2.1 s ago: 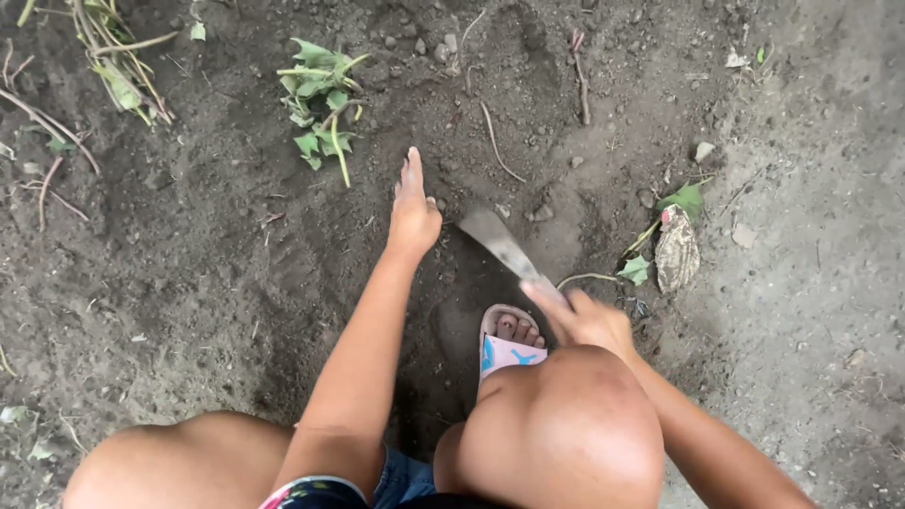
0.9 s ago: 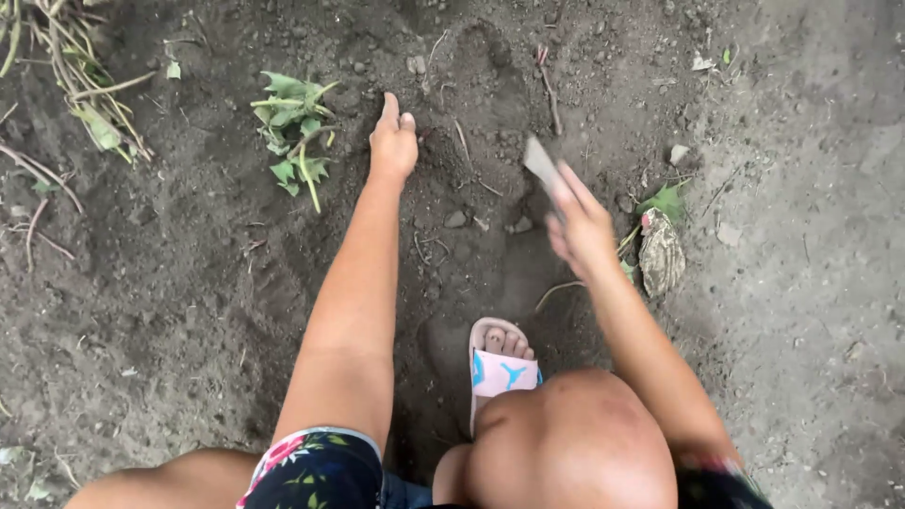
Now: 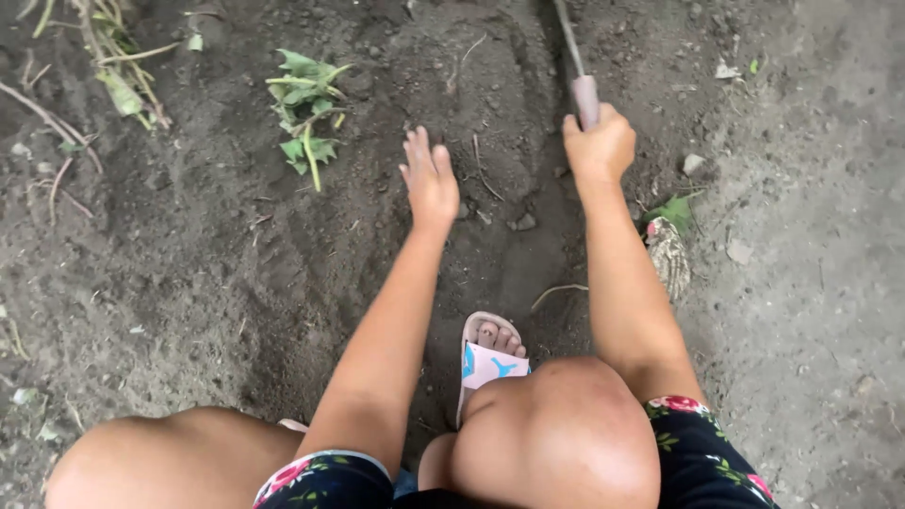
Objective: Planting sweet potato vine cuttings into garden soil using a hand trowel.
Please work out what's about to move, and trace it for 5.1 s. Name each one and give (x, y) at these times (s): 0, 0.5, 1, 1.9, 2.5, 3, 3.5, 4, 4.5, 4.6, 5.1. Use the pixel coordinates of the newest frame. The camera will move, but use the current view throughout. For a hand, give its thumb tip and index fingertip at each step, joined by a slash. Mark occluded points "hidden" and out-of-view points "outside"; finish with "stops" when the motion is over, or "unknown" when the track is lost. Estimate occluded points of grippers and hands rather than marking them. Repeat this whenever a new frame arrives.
metal hand trowel with pinkish handle: (580, 71) (531, 81) (353, 185) (338, 267) (344, 279) (361, 284) (422, 294) (502, 211) (508, 253) (561, 251) (642, 183)
short knobby reddish stem cutting: (536, 77) (515, 72) (310, 114) (39, 171) (42, 82) (69, 32) (359, 113) (398, 191) (400, 196) (393, 195) (389, 186)
curved reddish stem cutting: (55, 188) (55, 188) (55, 188) (33, 179) (7, 99) (29, 40) (350, 129) (399, 198) (400, 212) (395, 213) (396, 203)
left hand: (437, 144)/(418, 125) (515, 98)/(511, 85) (71, 117)/(79, 109) (36, 168)/(40, 172) (15, 83)/(45, 90) (61, 66)/(100, 56) (342, 138)/(353, 129) (407, 207)/(412, 204) (395, 205)/(408, 209) (391, 204)/(403, 209) (391, 199)/(400, 206)
right hand: (568, 113)/(590, 126) (483, 132)/(494, 132) (375, 230)/(386, 215) (346, 285)/(370, 263) (353, 297)/(375, 273) (368, 308)/(377, 271) (427, 336)/(427, 290) (502, 245)/(501, 206) (513, 297)/(522, 264) (556, 298)/(565, 264) (631, 211)/(648, 177)

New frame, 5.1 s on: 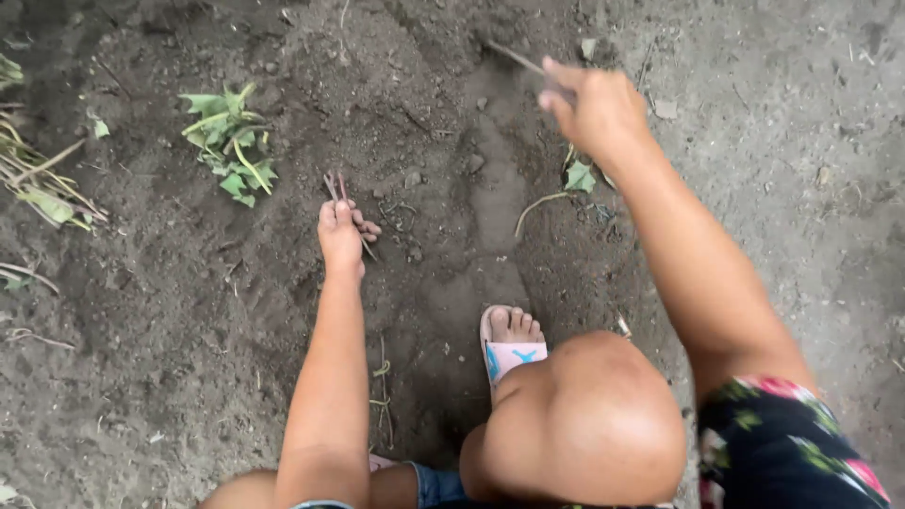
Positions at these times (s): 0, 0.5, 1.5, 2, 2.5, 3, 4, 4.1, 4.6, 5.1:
metal hand trowel with pinkish handle: (540, 72) (533, 57) (523, 64) (489, 90) (438, 255) (438, 255) (438, 255) (438, 255) (549, 159) (509, 62)
short knobby reddish stem cutting: (334, 195) (387, 172) (388, 152) (364, 144) (376, 133) (393, 126) (412, 169) (392, 163) (350, 147) (430, 59)
curved reddish stem cutting: (346, 206) (396, 180) (401, 162) (384, 148) (394, 144) (477, 106) (413, 168) (392, 162) (346, 145) (433, 60)
left hand: (341, 206)/(352, 209) (396, 179)/(399, 168) (404, 167)/(402, 152) (385, 148)/(377, 136) (397, 143)/(390, 123) (420, 140)/(419, 120) (430, 182)/(428, 173) (412, 175)/(413, 168) (372, 150)/(372, 142) (437, 60)/(441, 54)
right hand: (545, 102)/(544, 69) (544, 94)/(542, 68) (533, 87)/(530, 58) (498, 130)/(499, 94) (452, 183)/(444, 166) (489, 166)/(478, 167) (453, 214)/(452, 203) (454, 256)/(455, 213) (582, 213)/(569, 169) (519, 96)/(511, 67)

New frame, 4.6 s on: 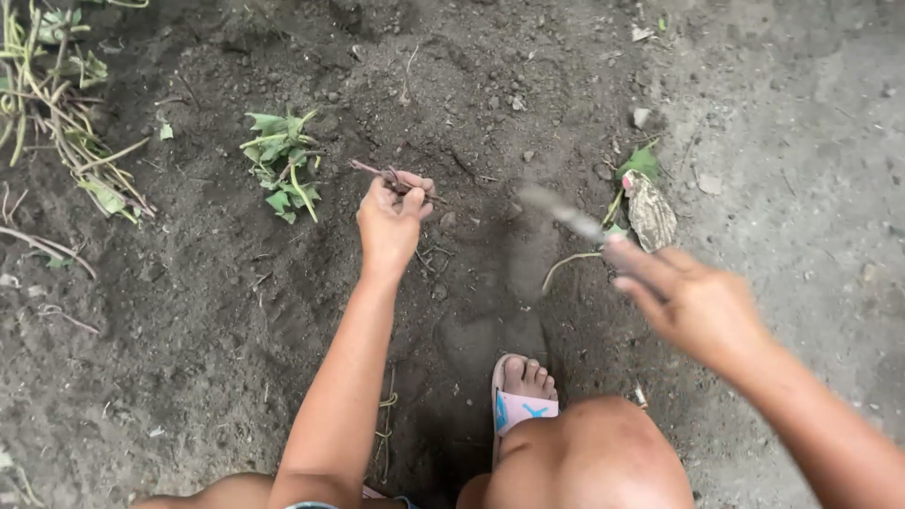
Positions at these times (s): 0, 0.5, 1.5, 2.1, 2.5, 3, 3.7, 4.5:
metal hand trowel with pinkish handle: (597, 235) (563, 122) (622, 83) (589, 152) (714, 179) (536, 208) (581, 198) (575, 244)
short knobby reddish stem cutting: (396, 182) (485, 106) hidden hidden hidden hidden hidden hidden
curved reddish stem cutting: (393, 180) (488, 107) hidden hidden hidden hidden hidden hidden
curved pale leafless vine stem: (566, 260) (566, 260) (566, 260) (566, 260) (591, 265) (451, 227) (495, 223) (543, 216)
green vine cutting with leaves: (621, 194) (621, 194) (621, 194) (621, 194) (621, 194) (621, 194) (621, 194) (561, 215)
left hand: (416, 188)/(418, 181) (492, 108)/(496, 103) (498, 99)/(500, 78) (519, 127)/(491, 96) (557, 275)/(562, 260) (423, 231)/(426, 229) (463, 226)/(470, 220) (530, 222)/(541, 213)
right hand: (618, 284)/(610, 237) (566, 152)/(562, 122) (611, 131)/(621, 96) (573, 190)/(591, 155) (687, 179)/(683, 179) (530, 232)/(528, 209) (564, 229)/(586, 196) (551, 260)/(563, 253)

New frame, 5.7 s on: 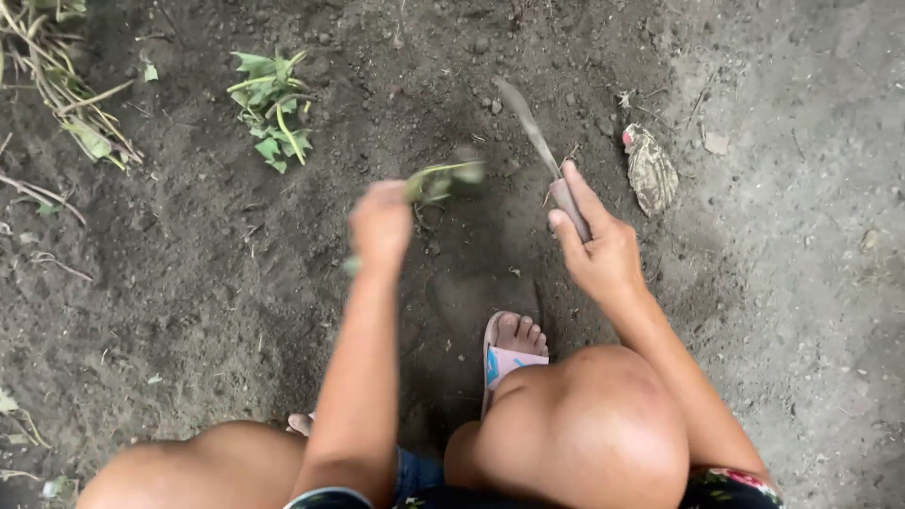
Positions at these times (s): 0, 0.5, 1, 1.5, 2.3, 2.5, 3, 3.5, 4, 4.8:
metal hand trowel with pinkish handle: (552, 167) (516, 99) (501, 63) (560, 89) outside outside outside outside outside (421, 331)
curved pale leafless vine stem: (424, 181) (224, 261) stops
green vine cutting with leaves: (431, 181) (240, 275) stops
left hand: (396, 189)/(405, 190) (419, 223)/(387, 188) (446, 229)/(435, 195) (458, 227)/(437, 192) (501, 125)/(491, 95) (498, 124)/(494, 101) (501, 126)/(497, 104) (503, 125)/(500, 104) (512, 144)/(504, 97) (409, 247)/(409, 213)
right hand: (558, 208)/(564, 167) (513, 137)/(519, 95) (502, 103)/(509, 61) (571, 139)/(564, 115) outside outside outside outside (522, 58)/(548, 5) (451, 332)/(468, 289)

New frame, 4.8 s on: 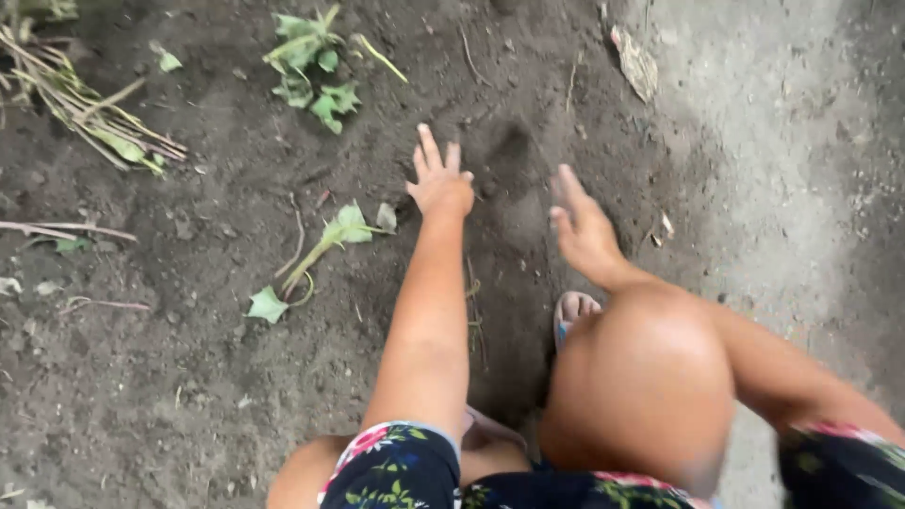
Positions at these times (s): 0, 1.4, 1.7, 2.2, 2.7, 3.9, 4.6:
metal hand trowel with pinkish handle: (559, 191) (649, 82) (612, 106) (584, 130) (590, 110) (519, 259) (519, 259)
curved pale leafless vine stem: (298, 238) (298, 238) (298, 238) (298, 238) (343, 178) outside (475, 43)
green vine cutting with leaves: (318, 252) (318, 252) (318, 252) (318, 252) (350, 201) (379, 101) (385, 98)
thin brown leafless stem: hidden hidden hidden hidden hidden (495, 159) (513, 153)
left hand: (466, 176)/(453, 148) (520, 226)/(490, 179) (530, 217)/(493, 175) (457, 172)/(450, 152) (340, 232)/(337, 215) (391, 84)/(411, 49) (397, 79)/(396, 30)
right hand: (554, 215)/(559, 168) (643, 112)/(641, 83) (618, 126)/(614, 109) (586, 167)/(580, 129) (589, 145)/(589, 109) (565, 53)/(554, 56) (490, 117)/(488, 121)

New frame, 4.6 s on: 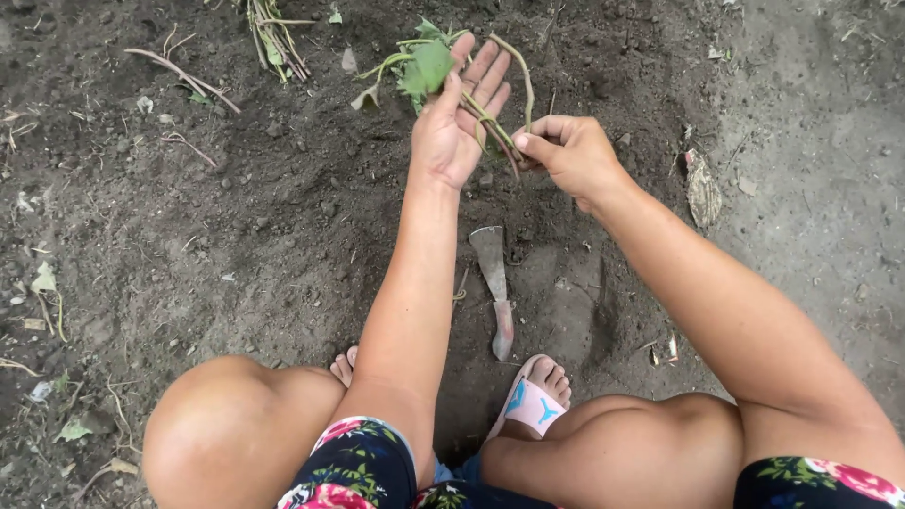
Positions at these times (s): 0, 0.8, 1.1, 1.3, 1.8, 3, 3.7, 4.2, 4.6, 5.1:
curved pale leafless vine stem: (525, 73) (512, 70) (538, 47) (570, 37) (546, 40) (524, 104) (514, 89) (540, 98) (530, 100) (496, 108)
green vine cutting with leaves: (436, 76) (432, 86) (459, 41) (519, 26) (486, 73) (490, 94) (487, 69) (516, 89) (501, 90) (469, 103)
thin brown leafless stem: (495, 139) (448, 139) (357, 183) (315, 204) stops
left hand: (454, 71)/(469, 36) (422, 74)/(417, 55) (352, 143)/(324, 108) (428, 116)/(404, 88) (523, 105)/(536, 128) (526, 105)/(519, 88) (513, 86)/(514, 62) (537, 99)/(536, 83) (523, 101)/(521, 90) (485, 108)/(485, 97)
right hand: (515, 138)/(513, 141) (506, 126)/(502, 132) (530, 104)/(523, 105) (551, 81)/(542, 80) (532, 104)/(535, 94) (555, 125)/(555, 116) (564, 124)/(555, 112) (575, 126)/(566, 110) (578, 131)/(575, 96) (487, 335)/(505, 279)

